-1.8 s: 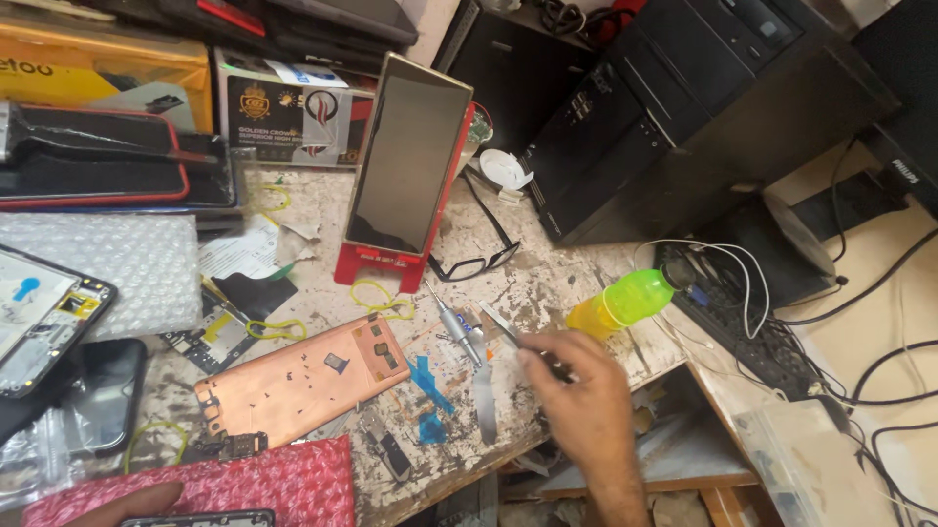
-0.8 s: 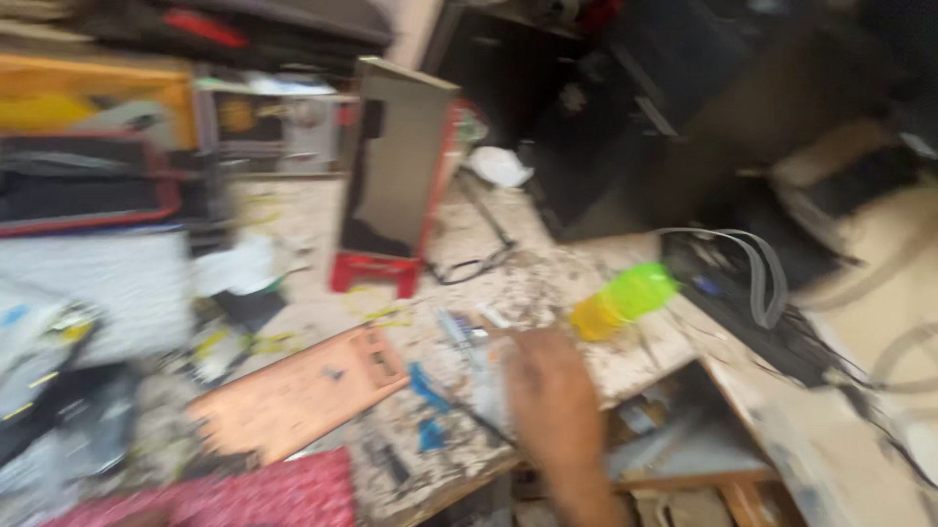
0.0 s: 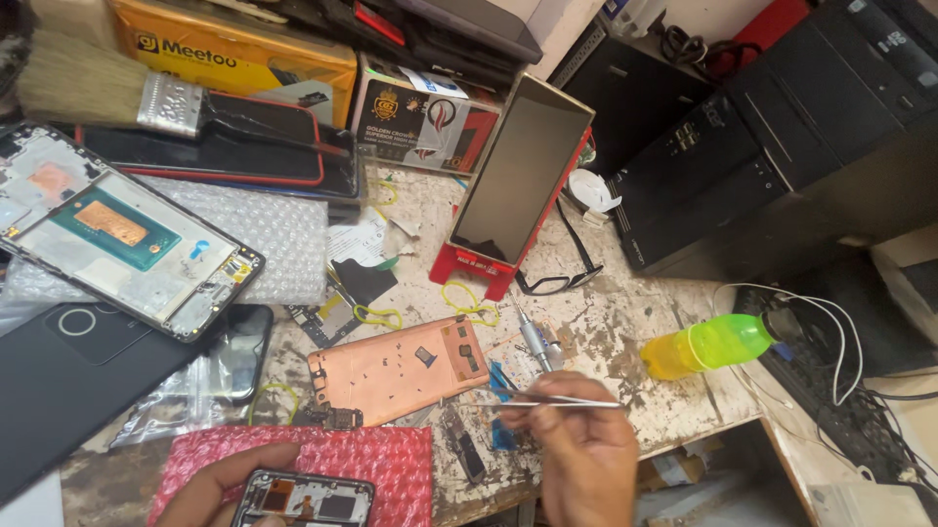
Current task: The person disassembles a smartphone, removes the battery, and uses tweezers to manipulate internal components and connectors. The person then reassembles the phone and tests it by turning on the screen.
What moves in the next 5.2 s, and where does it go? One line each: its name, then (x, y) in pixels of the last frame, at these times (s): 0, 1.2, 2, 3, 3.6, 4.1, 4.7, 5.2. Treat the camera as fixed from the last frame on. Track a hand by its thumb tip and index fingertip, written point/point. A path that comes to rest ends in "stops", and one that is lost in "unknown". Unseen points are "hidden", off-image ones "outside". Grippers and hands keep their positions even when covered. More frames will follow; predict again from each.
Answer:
metal tweezers: (554, 404) (490, 416) (488, 416) (482, 417) stops
right hand: (542, 409)/(547, 390) (481, 420)/(494, 412) (475, 417)/(486, 409) (471, 419)/(481, 409) (470, 413)/(482, 405) (466, 417)/(475, 410) stops

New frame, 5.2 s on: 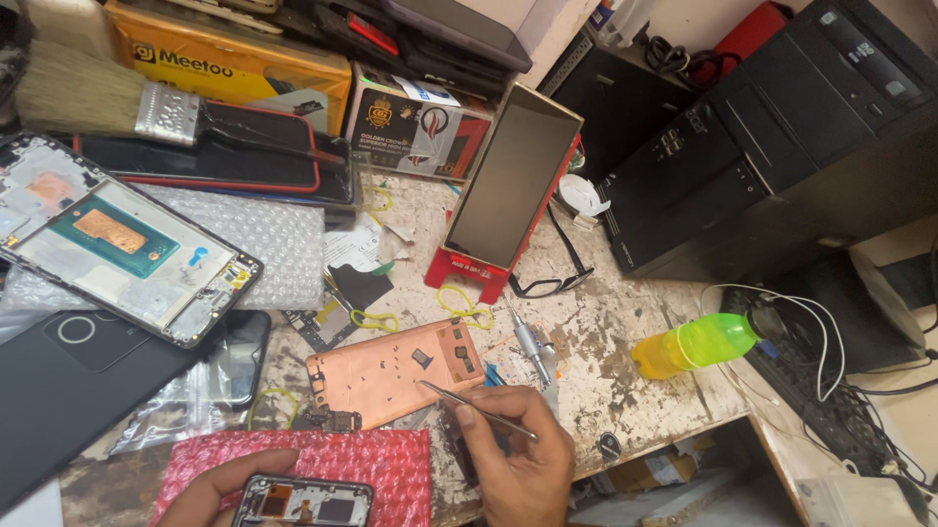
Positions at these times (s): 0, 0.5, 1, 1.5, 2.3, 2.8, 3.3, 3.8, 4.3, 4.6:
opened smartphone with white battery: (303, 504) (289, 493) (280, 485) (282, 487) (316, 487) (316, 492) (314, 490) (307, 484) (315, 463) (321, 456)
metal tweezers: (481, 410) (482, 411) (473, 418) (474, 415) (517, 393) (420, 421) (360, 430) (341, 436) (355, 424) (403, 425)
left hand: (270, 510)/(276, 460) (257, 503)/(252, 449) (242, 499)/(238, 445) (242, 493)/(211, 449) (268, 488)/(256, 429) (253, 485)/(268, 421) (257, 473)/(256, 416) (257, 469)/(255, 406) (262, 450)/(263, 398) (274, 454)/(271, 394)
right hand: (467, 413)/(475, 406) (467, 412)/(479, 406) (460, 411)/(475, 414) (459, 411)/(473, 411) (510, 385)/(523, 388) (410, 416)/(432, 417) (339, 431)/(369, 428) (322, 435)/(356, 430) (343, 425)/(371, 418) (390, 417)/(419, 409)

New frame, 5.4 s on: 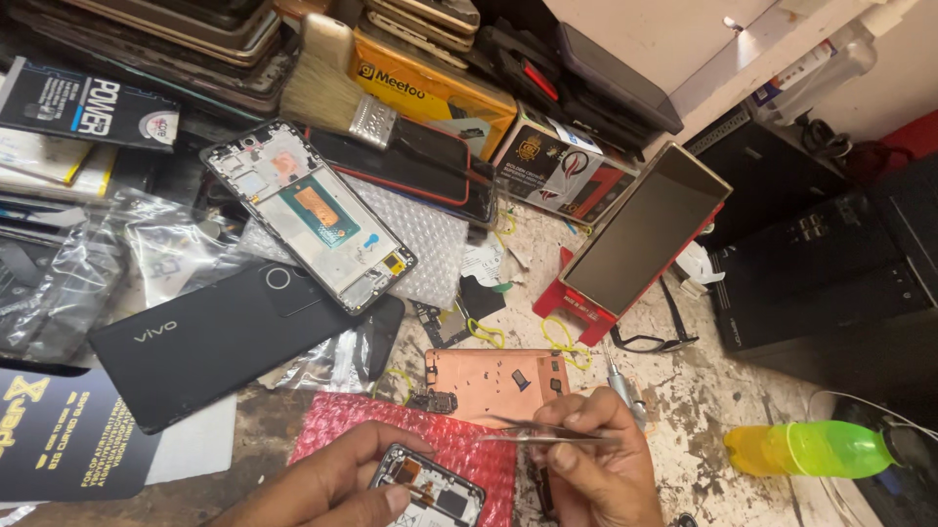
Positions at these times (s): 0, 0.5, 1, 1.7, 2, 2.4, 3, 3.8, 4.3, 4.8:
opened smartphone with white battery: (431, 495) (441, 480) (438, 469) (438, 470) (438, 470) (435, 471) (433, 479) (428, 472) (424, 474) (421, 476)
metal tweezers: (545, 436) (532, 411) (504, 416) (506, 418) (504, 420) (502, 421) (508, 427) (493, 426) (478, 420) (471, 425)
left hand: (400, 489)/(423, 453) (418, 489)/(446, 451) (426, 480)/(451, 444) (425, 481)/(450, 443) (425, 480)/(449, 442) (425, 480)/(452, 444) (419, 482)/(437, 448) (400, 467)/(418, 420) (397, 463)/(414, 419) (390, 462)/(410, 420)
right hand: (556, 448)/(576, 422) (544, 419)/(565, 400) (517, 413)/(545, 396) (518, 418)/(544, 405) (518, 419)/(544, 405) (518, 421)/(544, 409) (520, 430)/(550, 418) (509, 429)/(534, 413) (504, 424)/(523, 408) (493, 427)/(517, 414)

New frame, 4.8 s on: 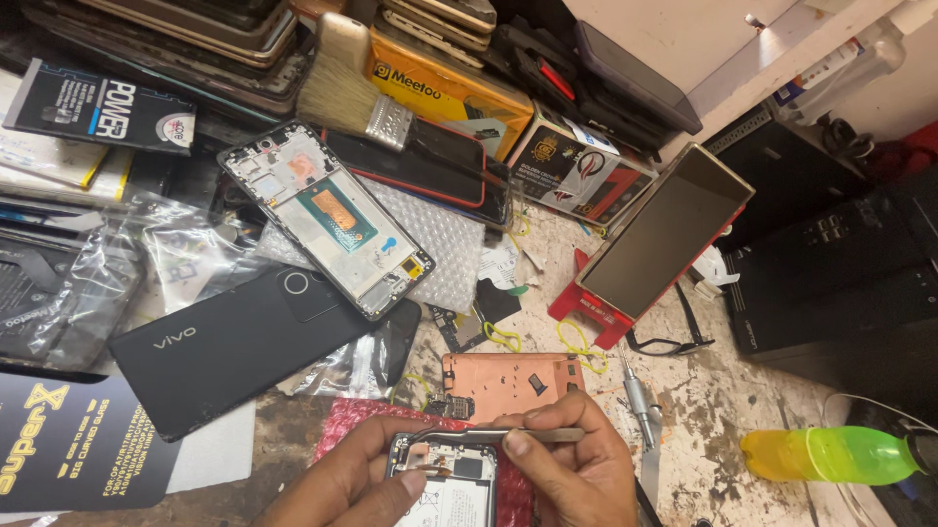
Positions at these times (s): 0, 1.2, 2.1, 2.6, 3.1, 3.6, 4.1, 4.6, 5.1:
opened smartphone with white battery: (446, 489) (439, 495) (451, 502) (428, 521) (452, 507) (457, 516) outside stops
metal tweezers: (495, 436) (498, 454) (584, 462) outside (585, 504) (587, 492) (550, 476) stops
left hand: (414, 475)/(432, 430) (412, 480)/(423, 440) (420, 494)/(445, 451) (405, 509)/(426, 466) (421, 502)/(442, 463) (428, 518)/(456, 472) (428, 525)/(462, 477) stops
right hand: (517, 439)/(542, 425) (521, 461)/(544, 447) (610, 474)/(631, 435) outside/(659, 522) outside/(590, 526) (558, 507)/(578, 483) (519, 503)/(524, 489) stops

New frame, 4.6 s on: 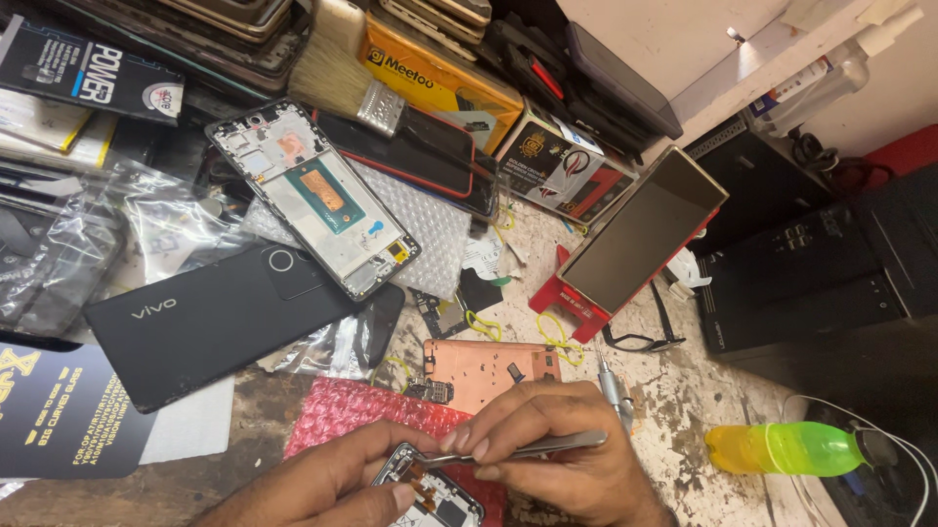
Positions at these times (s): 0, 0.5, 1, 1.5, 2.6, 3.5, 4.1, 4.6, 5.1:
opened smartphone with white battery: (431, 496) (431, 496) (432, 494) (429, 492) (400, 498) (381, 476) (376, 477) (371, 477) (363, 488)
metal tweezers: (517, 449) (516, 451) (508, 443) (506, 442) (481, 461) (462, 463) (457, 453) (439, 422) (426, 422)
left hand: (403, 490)/(436, 450) (403, 497)/(433, 454) (395, 498)/(427, 448) (403, 488)/(432, 446) (375, 479)/(397, 430) (354, 448)/(363, 399) (332, 432)/(361, 394) (324, 414)/(360, 375) (315, 414)/(357, 376)
right hand: (486, 472)/(492, 461) (484, 472)/(490, 461) (475, 462)/(488, 449) (472, 459)/(490, 444) (447, 463)/(468, 457) (424, 452)/(447, 449) (409, 437)/(433, 441) (394, 414)/(416, 408) (374, 413)/(394, 412)

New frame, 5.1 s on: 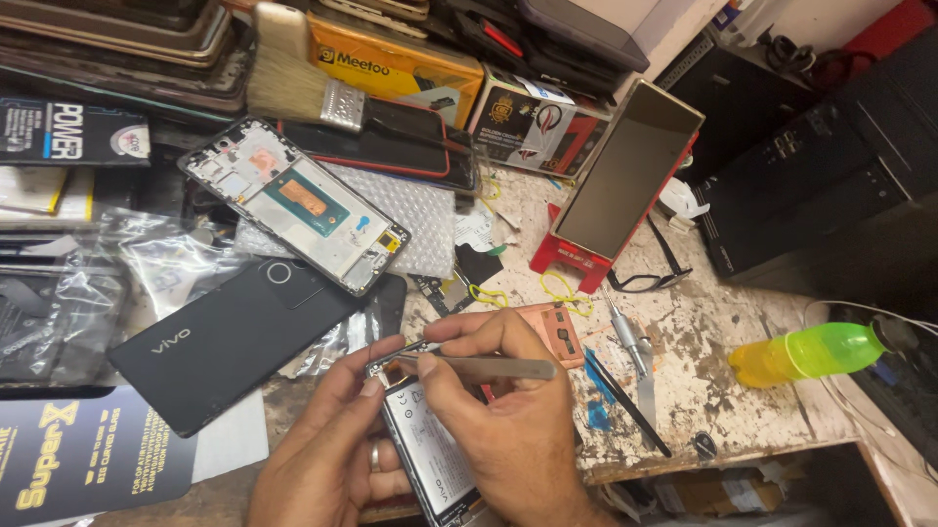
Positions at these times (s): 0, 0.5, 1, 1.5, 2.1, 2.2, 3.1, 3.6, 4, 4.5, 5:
metal tweezers: (475, 366) (462, 376) (458, 389) (465, 383) stops
right hand: (426, 367)/(444, 363) (414, 372)/(437, 369) (411, 385)/(426, 380) (415, 382)/(432, 379) (417, 380)/(438, 377) stops

